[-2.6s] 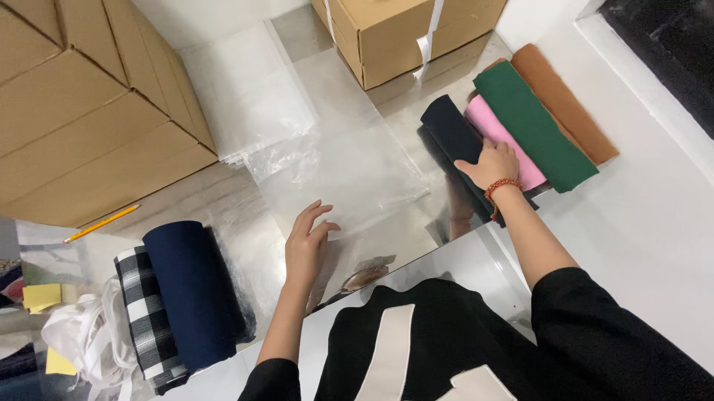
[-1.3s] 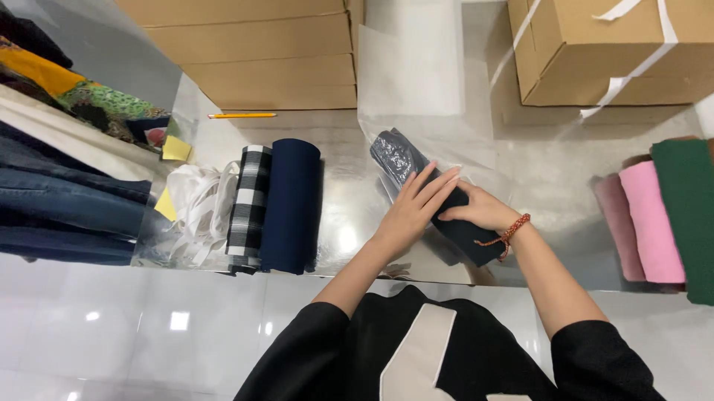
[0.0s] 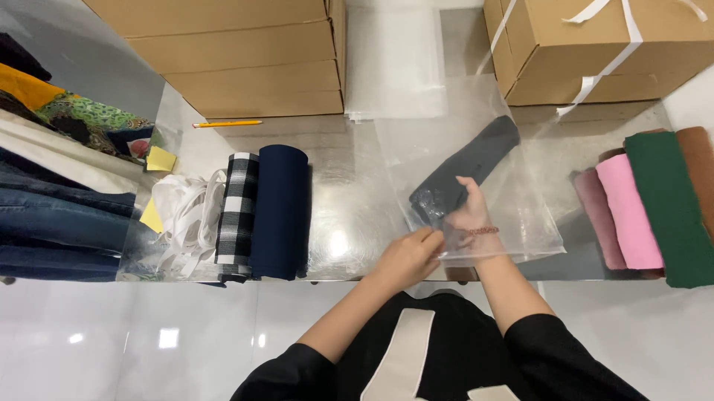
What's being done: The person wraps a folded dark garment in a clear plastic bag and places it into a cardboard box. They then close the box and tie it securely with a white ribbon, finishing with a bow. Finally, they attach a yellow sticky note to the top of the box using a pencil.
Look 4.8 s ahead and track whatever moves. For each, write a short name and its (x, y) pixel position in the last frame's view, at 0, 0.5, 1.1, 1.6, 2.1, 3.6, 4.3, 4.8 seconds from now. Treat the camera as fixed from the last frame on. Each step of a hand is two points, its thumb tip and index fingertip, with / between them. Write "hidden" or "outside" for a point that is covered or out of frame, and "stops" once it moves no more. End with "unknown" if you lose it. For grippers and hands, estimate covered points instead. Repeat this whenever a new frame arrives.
rolled dark garment: (464, 170) (451, 159) (452, 168) (452, 170) (439, 138) (422, 125) (427, 155) (427, 155)
clear plastic bag: (466, 173) (462, 178) (464, 179) (462, 181) (455, 172) (429, 190) (432, 203) (445, 220)
left hand: (436, 264)/(437, 250) (407, 219)/(402, 227) (413, 227)/(407, 233) (413, 230)/(406, 238) (408, 229)/(400, 238) (380, 245)/(377, 257) (374, 261)/(373, 271) (376, 304)/(375, 310)
right hand: (451, 180)/(440, 182) (426, 155)/(445, 176) (426, 206)/(425, 185) (425, 233)/(419, 207) (401, 186)/(395, 163) (410, 159)/(409, 141) (455, 227)/(464, 206) (541, 311)/(528, 309)

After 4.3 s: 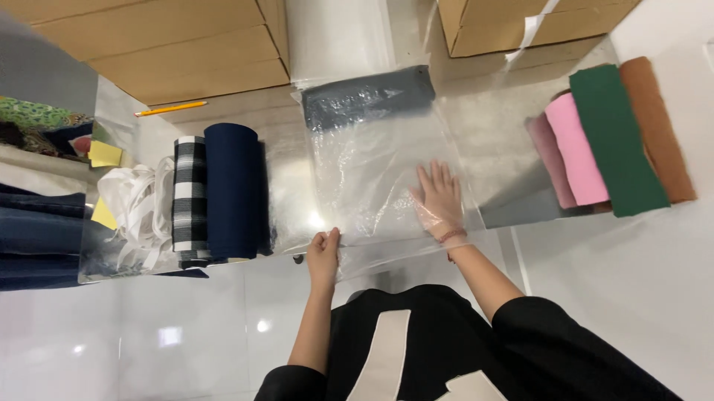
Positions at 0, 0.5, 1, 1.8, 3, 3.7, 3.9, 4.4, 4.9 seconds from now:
clear plastic bag: (385, 167) (396, 182) (391, 192) (398, 202) (396, 193) (385, 173) (386, 171) (391, 171) (385, 175)
left hand: (336, 232)/(336, 242) (341, 273)/(342, 280) (345, 267)/(351, 267) (430, 272)/(438, 270) (322, 287)/(311, 279) (373, 158)/(369, 132) (370, 165)/(365, 140) (365, 181)/(360, 160) (350, 179)/(343, 157)
right hand: (410, 189)/(418, 166) (498, 258)/(485, 258) (475, 262)/(468, 259) (483, 277)/(478, 281) (495, 255)/(499, 247) (394, 148)/(391, 127) (387, 160)/(383, 142) (354, 175)/(348, 156) (410, 162)/(411, 146)

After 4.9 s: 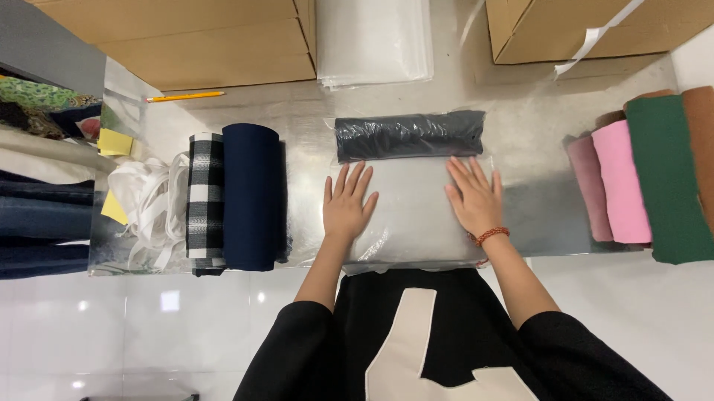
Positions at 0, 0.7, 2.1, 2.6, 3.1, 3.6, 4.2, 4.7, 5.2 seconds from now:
rolled dark garment: (409, 136) (409, 136) (409, 136) (409, 136) (409, 136) (409, 136) (409, 136) (421, 118) (414, 141)
clear plastic bag: (413, 189) (414, 192) (417, 223) (416, 233) (421, 229) (421, 195) (421, 192) (426, 109) (415, 169)
left hand: (377, 194)/(371, 168) (421, 219)/(412, 191) (356, 328)/(351, 321) (399, 318)/(400, 316) (407, 323)/(402, 317) (338, 272)/(329, 259) (334, 219)/(333, 217) (323, 69)/(326, 77) (329, 213)/(330, 212)
right hand: (445, 183)/(446, 163) (454, 200)/(464, 179) (503, 314)/(502, 311) (501, 332)/(499, 328) (507, 321)/(505, 319) (509, 245)/(522, 229) (513, 212)/(510, 211) (548, 73)/(541, 83) (502, 211)/(500, 211)

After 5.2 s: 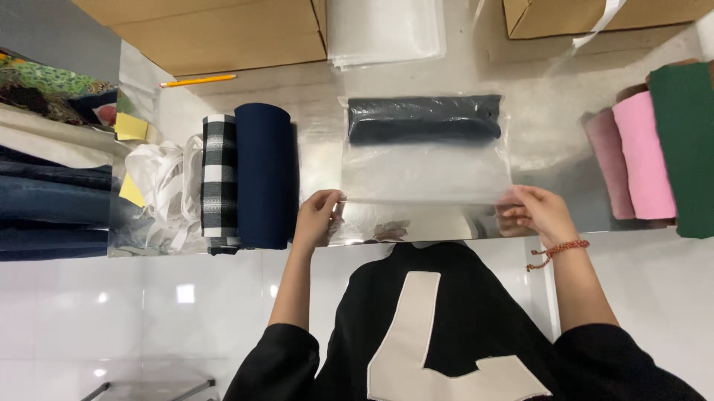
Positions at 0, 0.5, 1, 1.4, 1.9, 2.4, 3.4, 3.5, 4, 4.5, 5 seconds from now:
rolled dark garment: (424, 120) (423, 140) (423, 140) (419, 148) (483, 141) (610, 158) hidden hidden (623, 181) stops
clear plastic bag: (425, 150) (426, 163) (426, 170) (422, 175) (472, 169) (580, 165) hidden hidden (589, 179) stops
flat cardboard box with hinged lid: hidden hidden hidden hidden hidden hidden outside outside outside (428, 163) (440, 189)
left hand: (339, 194)/(340, 193) (344, 205)/(341, 209) (327, 191)/(335, 206) (323, 195)/(332, 201) (339, 181)/(345, 187) (348, 176)/(350, 179) (215, 131)/(228, 121) (217, 136)/(231, 124) (227, 161)/(250, 146) (308, 188)/(320, 177) (322, 256)/(328, 236)
right hand: (516, 190)/(513, 191) (501, 206)/(507, 211) (467, 117)/(480, 103) (413, 134)/(435, 120) (493, 170)/(518, 136) (518, 139)/(529, 113) outside outside (492, 33)/outside (535, 212)/(556, 183) (561, 260)/(551, 237)

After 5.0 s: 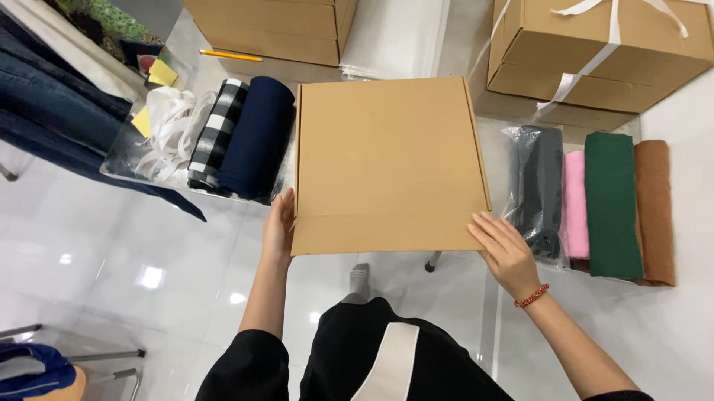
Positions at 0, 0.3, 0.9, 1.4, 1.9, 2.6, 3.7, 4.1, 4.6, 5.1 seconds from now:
rolled dark garment: (538, 192) (538, 192) (538, 192) (538, 192) (538, 192) (532, 185) (523, 181) (524, 182) (527, 111) (371, 141)
clear plastic bag: (529, 195) (529, 195) (529, 195) (529, 195) (529, 195) (508, 188) (504, 185) (503, 185) (496, 121) (373, 160)
flat cardboard box with hinged lid: (388, 165) (391, 161) (365, 119) (360, 120) (376, 130) (373, 134) stops
left hand: (279, 196)/(291, 189) (280, 188)/(288, 181) (290, 194)/(293, 173) (286, 195)/(288, 177) (294, 194)/(285, 187) (334, 187)/(333, 165) (363, 196)/(359, 189) (362, 197)/(359, 190) (355, 192)/(359, 184) (283, 190)/(271, 163)
right hand: (472, 246)/(468, 225) (501, 211)/(495, 199) outside outside (429, 102)/(427, 82) (528, 189)/(555, 190) (506, 189)/(541, 185) (516, 195)/(554, 184) (542, 146)/(574, 110) (387, 151)/(382, 120)

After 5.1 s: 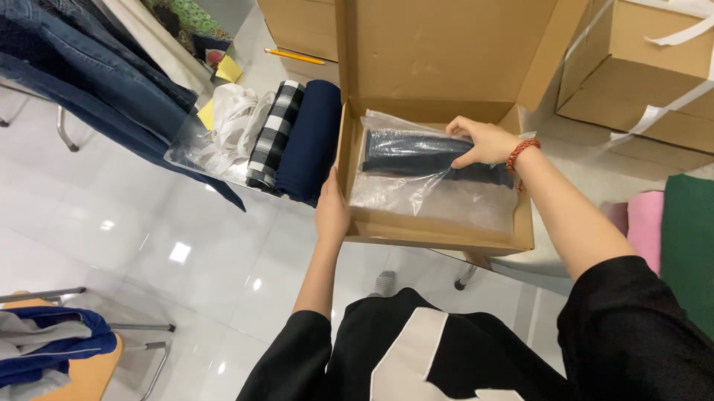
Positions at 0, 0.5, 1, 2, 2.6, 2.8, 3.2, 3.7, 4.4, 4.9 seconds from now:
flat cardboard box with hinged lid: (437, 150) (433, 146) (437, 143) (451, 202) (450, 204) (448, 202) (443, 198) (507, 211) (554, 191) (524, 185)
left hand: (338, 195)/(330, 167) (337, 188)/(332, 163) (338, 185)/(333, 163) (335, 237)/(344, 226) (361, 251)/(347, 232) (363, 240)/(350, 224) (364, 243)/(352, 229) (342, 215)/(359, 195) (359, 182)/(364, 137) (387, 193)/(347, 156)
right hand: (452, 169)/(450, 136) (504, 77)/(506, 53) (558, 60)/(567, 35) (571, 285)/(585, 248) (547, 290)/(539, 257) (559, 270)/(567, 238) (524, 233)/(538, 220) (679, 232)/(658, 219) outside (692, 210)/(701, 187)

